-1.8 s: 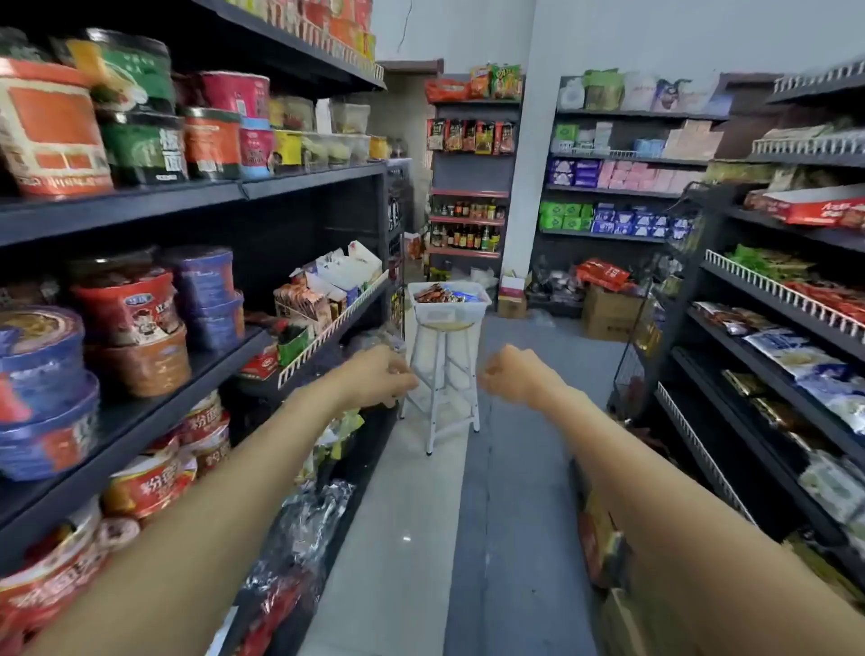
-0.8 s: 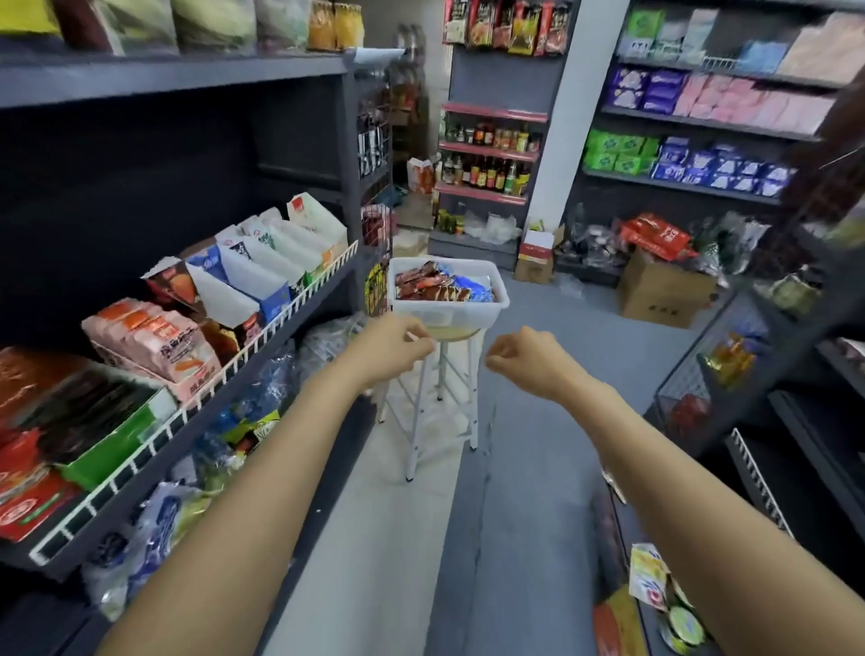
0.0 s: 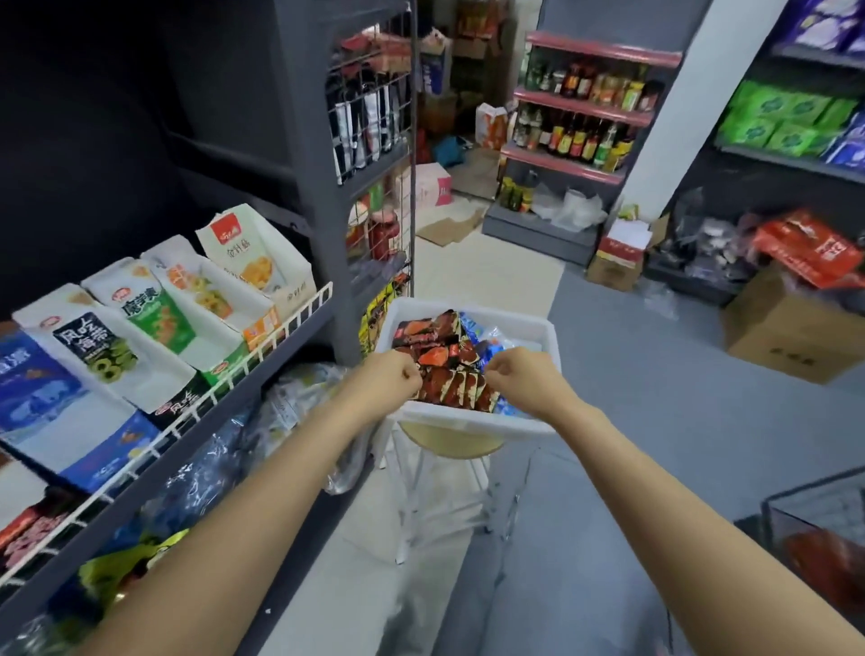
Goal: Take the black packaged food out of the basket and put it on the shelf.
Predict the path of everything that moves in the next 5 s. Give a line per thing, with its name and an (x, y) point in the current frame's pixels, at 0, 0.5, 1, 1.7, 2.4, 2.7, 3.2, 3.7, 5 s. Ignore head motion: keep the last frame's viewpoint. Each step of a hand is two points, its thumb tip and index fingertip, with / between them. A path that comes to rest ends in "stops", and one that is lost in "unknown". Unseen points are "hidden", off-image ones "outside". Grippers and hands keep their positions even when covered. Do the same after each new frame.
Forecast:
black snack packet: hidden (440, 314) (441, 326) (432, 336) (421, 349) (422, 353) (421, 359) (357, 337) outside
black snack packet: hidden hidden hidden (450, 322) (427, 338) (425, 342) (444, 326) (393, 308) outside
left hand: (415, 375)/(422, 388) (425, 329)/(426, 320) (433, 326)/(415, 321) (453, 351)/(415, 354) (425, 359)/(419, 356) (427, 362)/(409, 356) (408, 355)/(392, 354) (329, 335)/(337, 346) outside
right hand: (495, 372)/(491, 380) (464, 312)/(458, 310) (465, 328)/(446, 318) (462, 318)/(445, 319) (429, 322)/(422, 313) (428, 329)/(411, 317) (443, 310)/(426, 301) (383, 280)/(383, 283) outside

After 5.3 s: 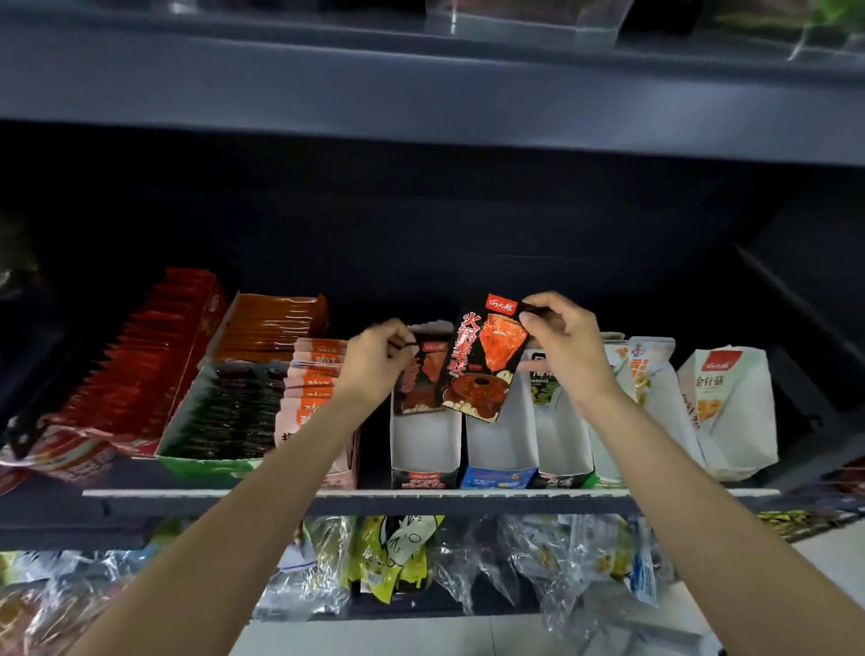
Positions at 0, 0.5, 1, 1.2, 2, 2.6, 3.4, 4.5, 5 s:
black snack packet: (422, 377) (419, 381) (412, 409) hidden hidden hidden hidden hidden hidden
black snack packet: (484, 357) (470, 357) (429, 360) (422, 380) stops
black snack packet: hidden hidden hidden hidden hidden outside outside (823, 651) (495, 442)
black snack packet: hidden hidden hidden hidden hidden outside outside outside (605, 454)
left hand: (413, 346)/(413, 344) (402, 338)/(405, 327) (386, 339)/(394, 323) (385, 341)/(398, 325) (497, 429)/(509, 412) outside outside (781, 591)/(788, 579) (462, 407)/(458, 418)
right hand: (523, 311)/(517, 305) (508, 317)/(503, 313) (453, 321)/(445, 316) (444, 349)/(436, 342) (550, 442)/(542, 425) outside outside outside (635, 415)/(634, 402)

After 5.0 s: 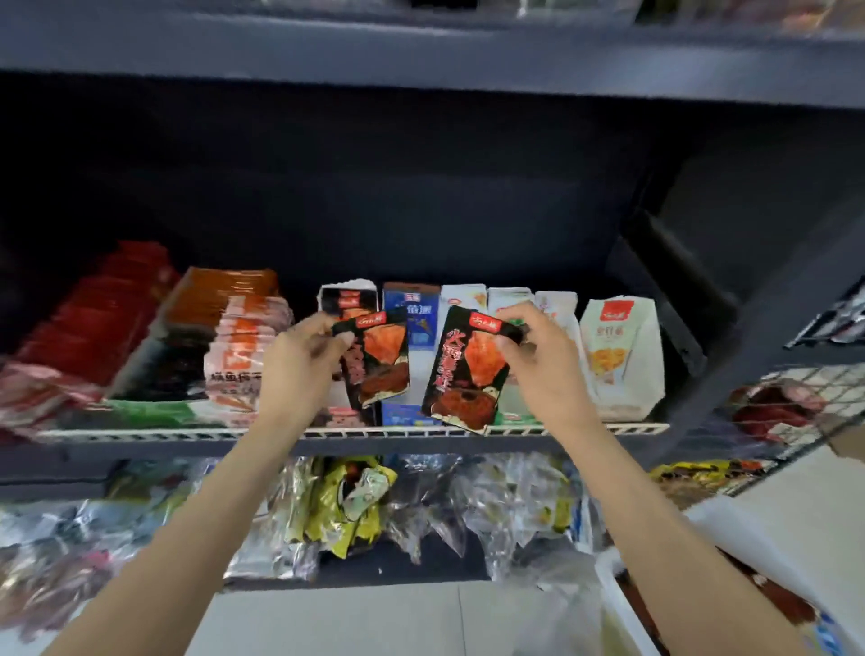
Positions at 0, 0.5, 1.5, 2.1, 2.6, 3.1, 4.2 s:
black snack packet: (374, 358) (331, 315) (338, 335) hidden hidden hidden hidden
black snack packet: (470, 368) (405, 321) (365, 307) (348, 343) stops
left hand: (349, 331)/(346, 340) (310, 285)/(315, 285) (319, 305)/(322, 274) (318, 318)/(327, 280) (323, 309)/(332, 281) (551, 473)/(559, 461) (684, 620)/(685, 585)
right hand: (494, 333)/(490, 321) (433, 293)/(432, 283) (393, 286)/(391, 273) (367, 318)/(363, 310) (374, 315)/(374, 302) (626, 532)/(613, 520) (717, 653)/(747, 623)

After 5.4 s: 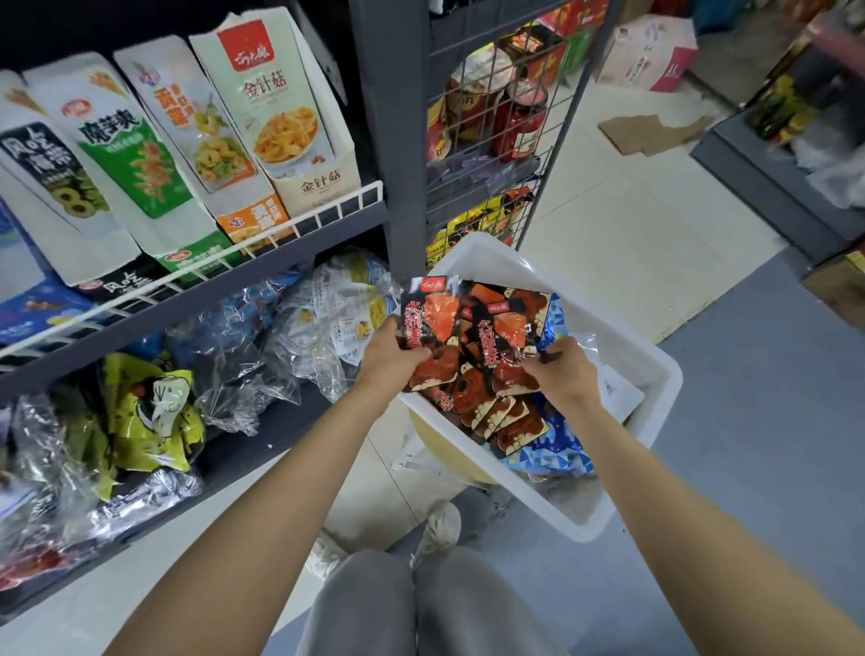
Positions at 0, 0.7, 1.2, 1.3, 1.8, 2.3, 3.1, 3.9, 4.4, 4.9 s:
black snack packet: (431, 333) (236, 291) outside outside outside outside hidden hidden hidden hidden
black snack packet: (508, 346) (353, 270) outside outside outside outside outside outside stops
left hand: (428, 349)/(414, 326) (203, 275)/(199, 269) outside outside outside outside outside (146, 304)/(157, 283) (441, 368)/(451, 337) (468, 372)/(440, 325)
right hand: (526, 360)/(543, 352) (364, 251)/(349, 227) outside outside outside outside outside (248, 300)/(252, 281) (467, 388)/(498, 336) (515, 351)/(510, 348)

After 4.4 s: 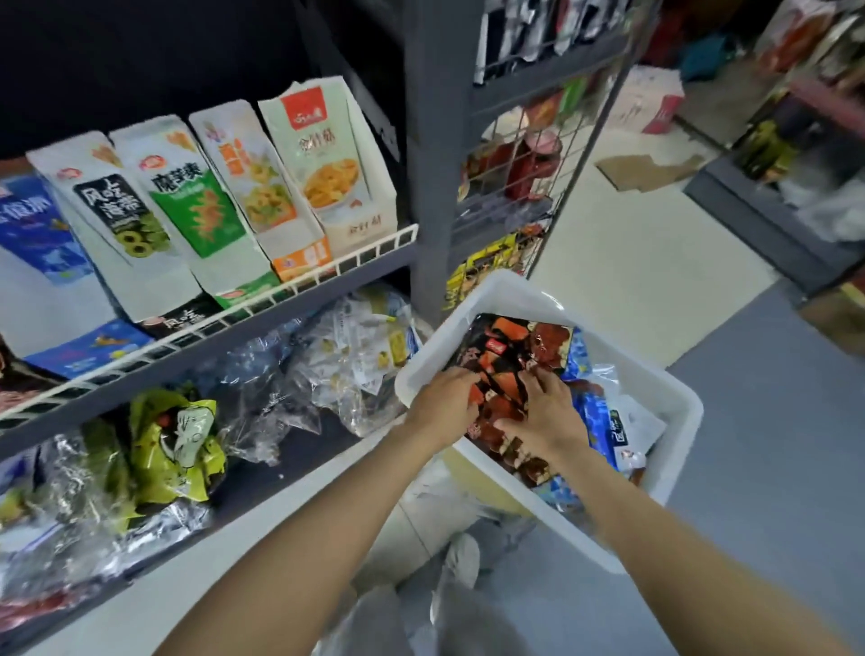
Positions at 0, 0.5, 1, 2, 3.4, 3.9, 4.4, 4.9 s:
black snack packet: (484, 403) (492, 401) (463, 391) (408, 388) outside outside hidden hidden
black snack packet: hidden hidden hidden (485, 408) outside outside outside hidden
left hand: (474, 398)/(480, 368) (497, 403)/(467, 357) (423, 372)/(393, 350) (386, 365)/(377, 338) outside outside outside outside
right hand: (496, 418)/(524, 368) (542, 382)/(537, 379) (501, 382)/(496, 387) (480, 375)/(477, 365) outside outside outside (32, 304)/(25, 286)

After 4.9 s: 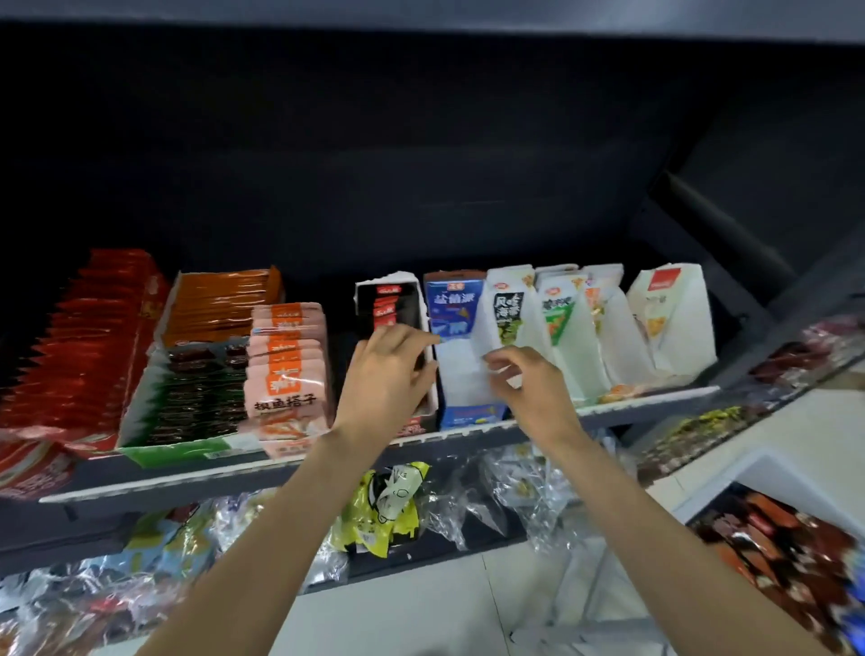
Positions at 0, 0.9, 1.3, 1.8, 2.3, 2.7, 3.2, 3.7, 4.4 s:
black snack packet: hidden (757, 585) (770, 580) (713, 513) (706, 489) (627, 427) (388, 338) (396, 378) (389, 380)
black snack packet: hidden hidden hidden (744, 574) (780, 531) (702, 445) (501, 357) (469, 356) (440, 342)
left hand: (428, 363)/(433, 340) (750, 591)/(731, 550) (741, 550)/(716, 515) (677, 474)/(682, 458) (676, 452)/(689, 438) (603, 390)/(613, 376) (358, 302)/(365, 283) (394, 343)/(404, 320) (373, 340)/(382, 304)
right hand: (488, 375)/(482, 360) (775, 607)/(810, 558) (810, 598)/(807, 564) (749, 558)/(752, 530) (786, 508)/(789, 504) (710, 414)/(718, 388) (517, 328)/(524, 309) (489, 329)/(499, 305) (463, 325)/(467, 312)

